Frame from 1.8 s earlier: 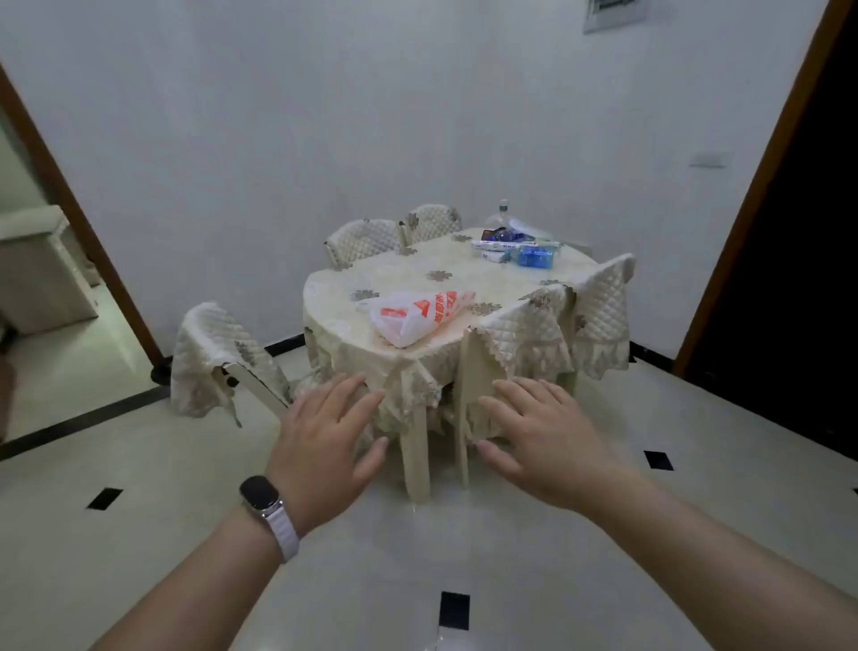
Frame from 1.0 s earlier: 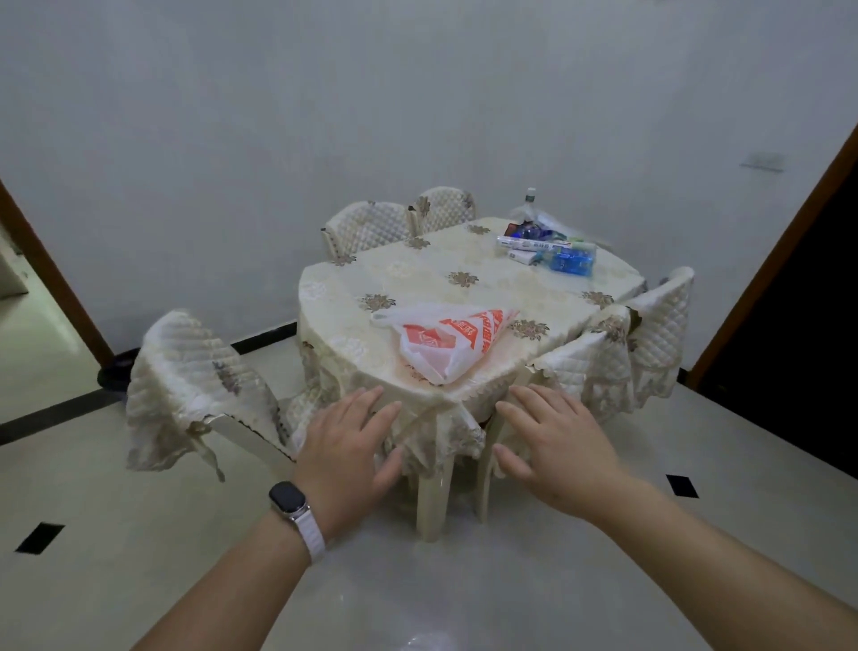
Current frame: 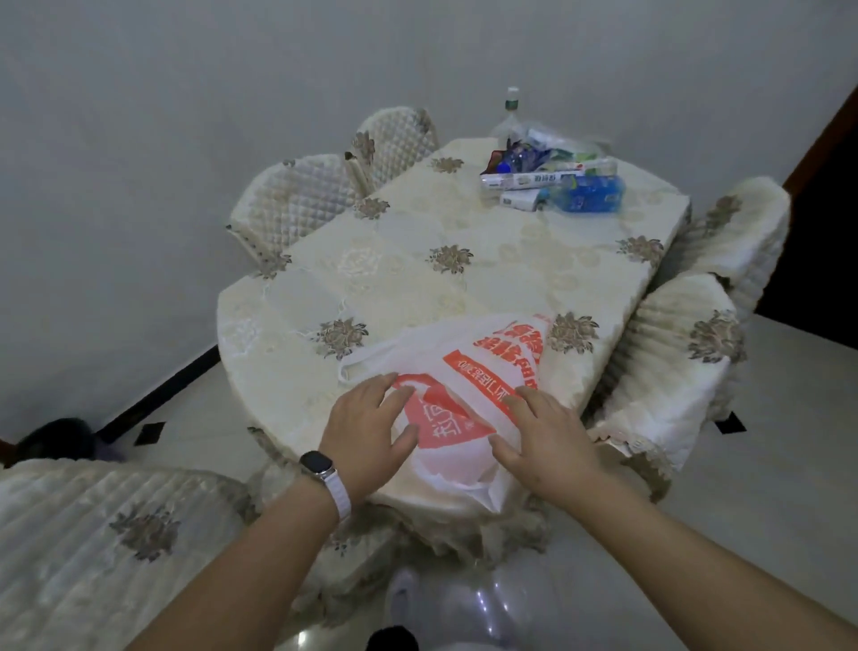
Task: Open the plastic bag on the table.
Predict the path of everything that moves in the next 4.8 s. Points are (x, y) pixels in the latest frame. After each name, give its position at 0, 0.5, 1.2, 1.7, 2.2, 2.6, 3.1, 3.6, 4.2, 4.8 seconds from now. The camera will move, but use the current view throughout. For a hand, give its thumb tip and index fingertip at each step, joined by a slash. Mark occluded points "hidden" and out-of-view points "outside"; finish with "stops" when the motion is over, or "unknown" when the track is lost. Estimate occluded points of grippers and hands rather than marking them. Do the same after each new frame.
white plastic bag with red print: (456, 396) (475, 400) (489, 374) (493, 345) (476, 367) (466, 369) (472, 371) (467, 369) (475, 380) (461, 386)
left hand: (412, 425)/(407, 397) (441, 390)/(449, 362) (452, 297)/(457, 297) (427, 257)/(433, 258) (406, 264)/(407, 268) (479, 369)/(490, 352) (479, 401)/(502, 387) (515, 364)/(510, 337) (499, 398)/(498, 364) (450, 341)/(448, 317)
right hand: (493, 436)/(506, 402) (492, 416)/(535, 385) (555, 339)/(543, 339) (529, 267)/(546, 264) (577, 290)/(568, 295) (531, 319)/(533, 331) (558, 307)/(547, 313) (534, 329)/(570, 315) (574, 298)/(571, 312) (571, 330)/(567, 353)

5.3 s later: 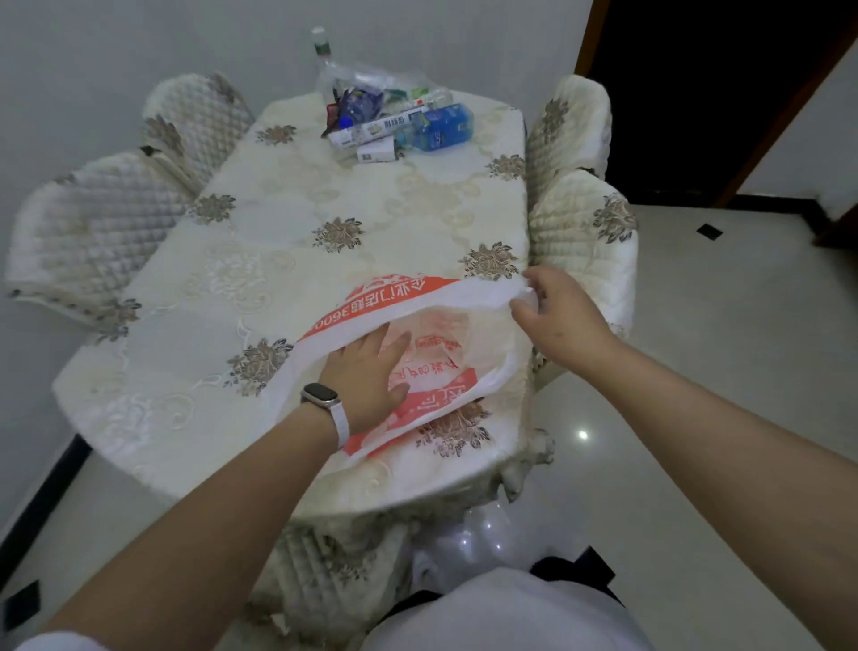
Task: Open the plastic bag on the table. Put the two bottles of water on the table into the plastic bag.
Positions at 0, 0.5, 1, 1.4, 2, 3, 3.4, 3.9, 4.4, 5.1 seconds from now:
left hand: (408, 380)/(406, 327) (519, 461)/(502, 400) (757, 443)/(735, 378) (799, 321)/(781, 286) (840, 167)/(831, 149) (749, 51)/(735, 39) (669, 15)/(659, 4) outside outside (473, 48)/(456, 53)
right hand: (515, 297)/(523, 273) (617, 395)/(605, 344) (854, 419)/(822, 376) outside outside (777, 43)/(763, 35) (695, 9)/(685, 6) outside outside (482, 16)/(464, 24)

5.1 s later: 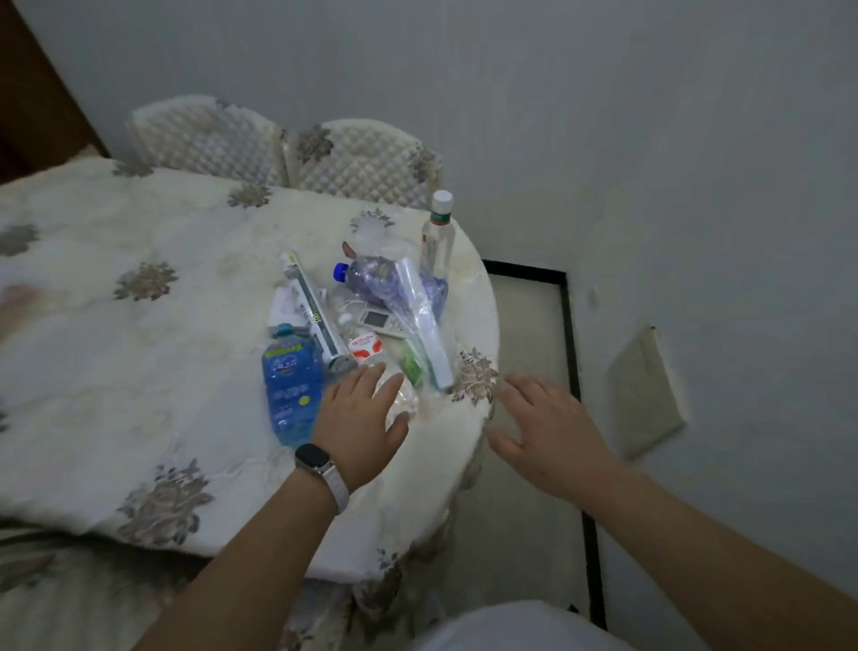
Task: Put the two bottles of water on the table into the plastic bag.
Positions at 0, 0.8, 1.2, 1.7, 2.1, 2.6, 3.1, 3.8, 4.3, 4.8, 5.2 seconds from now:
large blue-label bottle with teal cap: (291, 385) (298, 365) (292, 374) (280, 371) (152, 477) hidden hidden hidden outside outside outside
clear water bottle with red-white label: (373, 360) (376, 362) (374, 370) (372, 364) (289, 438) outside outside outside outside outside outside
left hand: (402, 416)/(394, 383) (321, 370)/(274, 360) (325, 368)/(266, 377) (319, 369)/(270, 368) (216, 466)/(117, 471) unknown
right hand: (489, 429)/(498, 399) (361, 356)/(364, 330) (346, 360)/(361, 323) (349, 360)/(349, 328) (262, 456)/(257, 390) outside outside outside outside outside outside

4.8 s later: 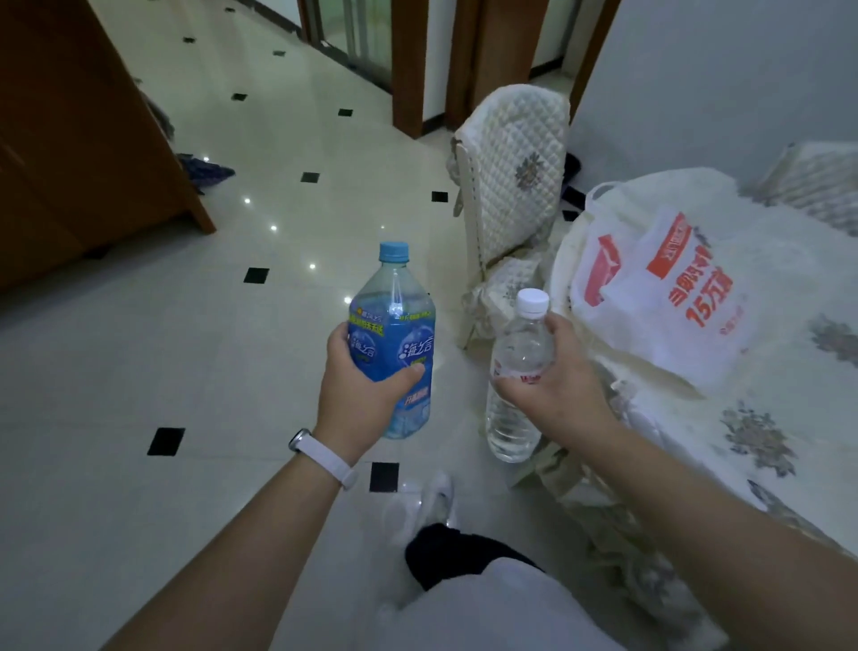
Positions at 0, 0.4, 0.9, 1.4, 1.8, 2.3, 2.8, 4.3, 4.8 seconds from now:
large blue-label bottle with teal cap: (393, 342) (438, 221) (546, 161) (607, 145) (663, 150) (686, 230) (697, 283) (696, 244) (696, 244)
clear water bottle with red-white label: (520, 377) (512, 266) (583, 208) (625, 220) (701, 225) (788, 265) (805, 301) (811, 274) (804, 276)
left hand: (419, 369)/(370, 322) (449, 251)/(420, 210) (547, 191)/(533, 153) (600, 175)/(600, 149) (653, 176)/(657, 162) (669, 256)/(712, 246) (673, 291)/(718, 290) (696, 243)/(718, 246) (691, 236)/(718, 247)
right hand: (495, 376)/(527, 315) (495, 262)/(526, 224) (562, 214)/(597, 182) (604, 215)/(645, 197) (673, 215)/(735, 199) (754, 243)/(829, 249) (772, 277)/(852, 287) (789, 250)/(842, 266) (748, 249)/(779, 265)

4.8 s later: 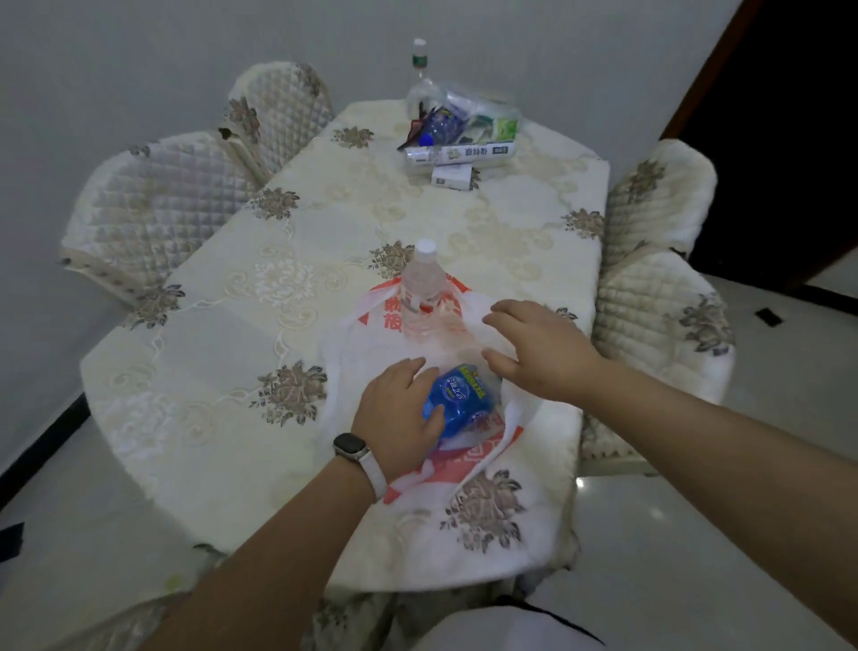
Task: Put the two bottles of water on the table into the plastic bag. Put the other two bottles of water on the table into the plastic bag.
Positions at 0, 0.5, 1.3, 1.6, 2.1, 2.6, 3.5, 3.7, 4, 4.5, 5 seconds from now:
left hand: (436, 411)/(431, 376) (598, 431)/(582, 387) outside outside outside outside (792, 79)/(784, 70) (751, 64)/(743, 57) (708, 54)/(697, 49) (664, 27)/(648, 25) (587, 37)/(571, 37)
right hand: (488, 353)/(491, 322) (654, 409)/(644, 371) outside outside outside outside (823, 68)/(809, 63) (778, 57)/(766, 52) (732, 46)/(719, 45) (678, 20)/(660, 22) (602, 25)/(586, 25)

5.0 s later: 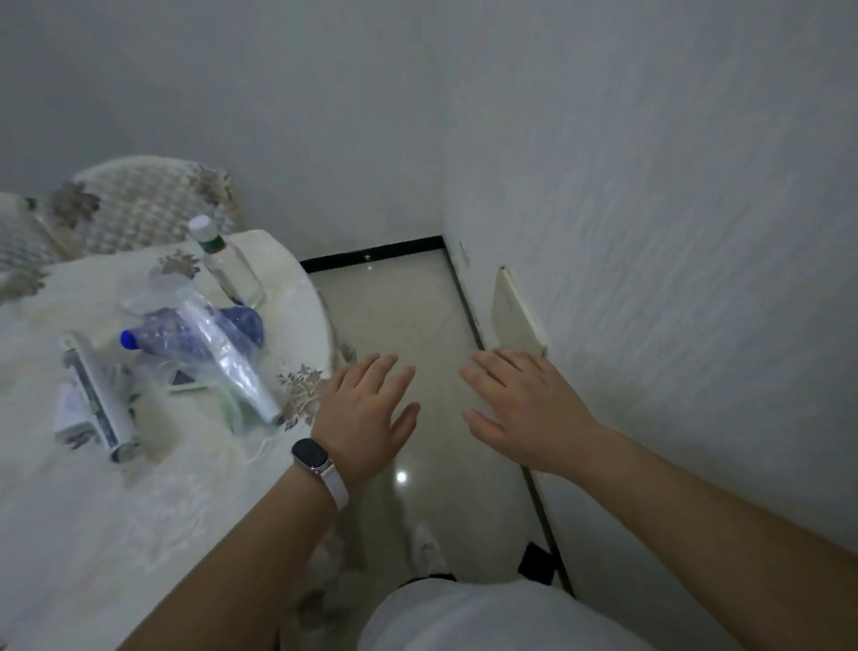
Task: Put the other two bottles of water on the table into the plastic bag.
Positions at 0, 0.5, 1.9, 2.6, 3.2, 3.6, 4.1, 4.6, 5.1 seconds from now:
purple-blue bottle with dark blue cap: (194, 333) (194, 333) (202, 333) (199, 333) (189, 323) (248, 396) (372, 641) outside hidden
clear bottle with green neck band: (229, 266) (229, 266) (225, 256) (209, 249) (164, 246) (186, 301) (250, 501) outside hidden
left hand: (412, 405)/(403, 375) (282, 333)/(272, 320) (215, 300)/(165, 331) (200, 293)/(170, 335) (204, 278)/(164, 310) (254, 328)/(237, 389) (370, 536)/(376, 645) outside unknown
right hand: (471, 413)/(474, 378) (329, 308)/(332, 290) (232, 267)/(210, 250) (220, 263)/(193, 247) (185, 249)/(141, 252) (208, 307)/(148, 313) (283, 500)/(212, 536) outside unknown

